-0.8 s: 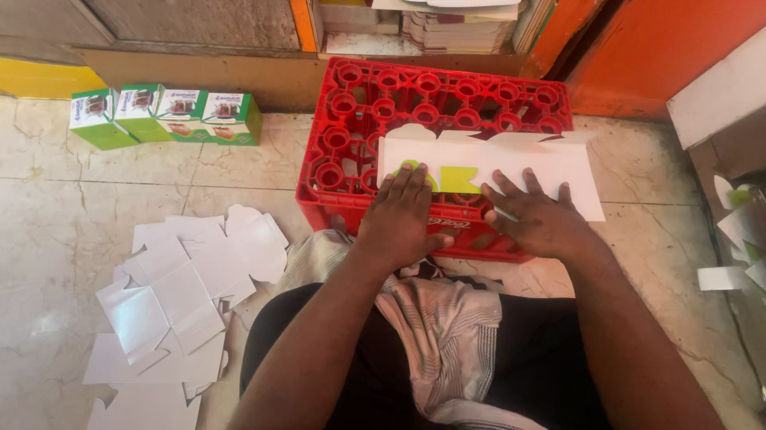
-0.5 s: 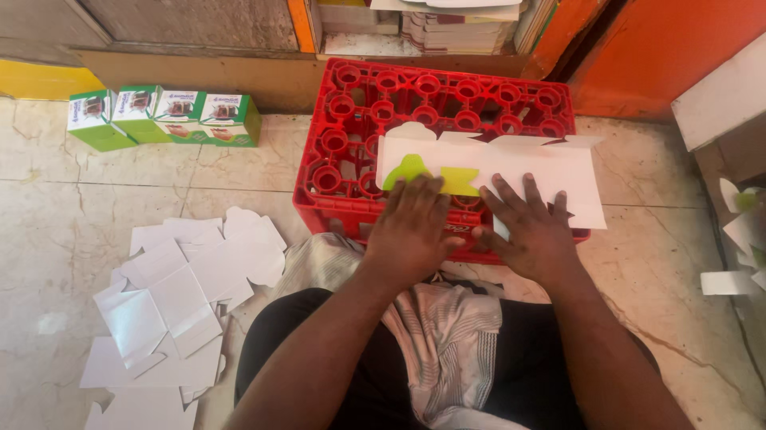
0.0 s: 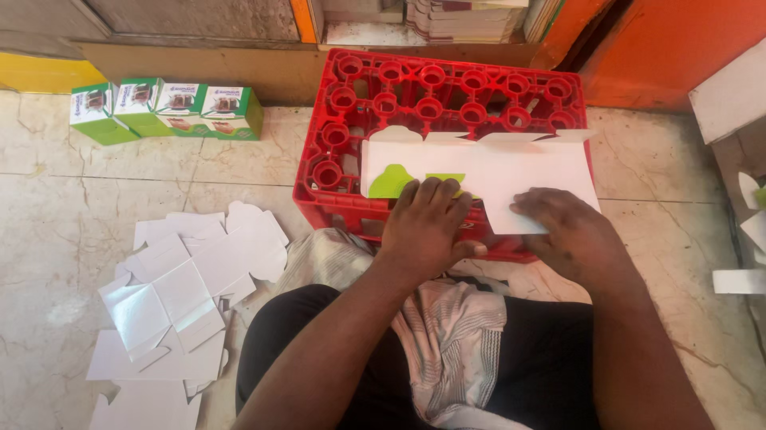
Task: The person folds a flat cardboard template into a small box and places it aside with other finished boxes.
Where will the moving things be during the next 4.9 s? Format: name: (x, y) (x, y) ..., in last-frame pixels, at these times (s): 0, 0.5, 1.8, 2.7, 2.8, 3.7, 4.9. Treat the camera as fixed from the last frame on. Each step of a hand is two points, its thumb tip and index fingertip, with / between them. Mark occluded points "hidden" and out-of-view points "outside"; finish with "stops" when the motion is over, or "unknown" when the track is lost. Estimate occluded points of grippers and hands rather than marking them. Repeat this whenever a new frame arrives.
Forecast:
white and green cardboard box template: (479, 171) (478, 168) (474, 167) (428, 174) (429, 174) (409, 178) (378, 195)
left hand: (485, 251)/(465, 195) (483, 254)/(472, 198) (486, 244)/(463, 199) (488, 245)/(467, 203) (488, 246)/(468, 202) (462, 223)/(455, 224) (331, 156)/(280, 134)
right hand: (526, 238)/(517, 204) (517, 187)/(526, 164) (509, 237)/(523, 190) (514, 204)/(528, 185) (514, 205)/(527, 190) (499, 221)/(522, 214) (415, 323)/(426, 305)

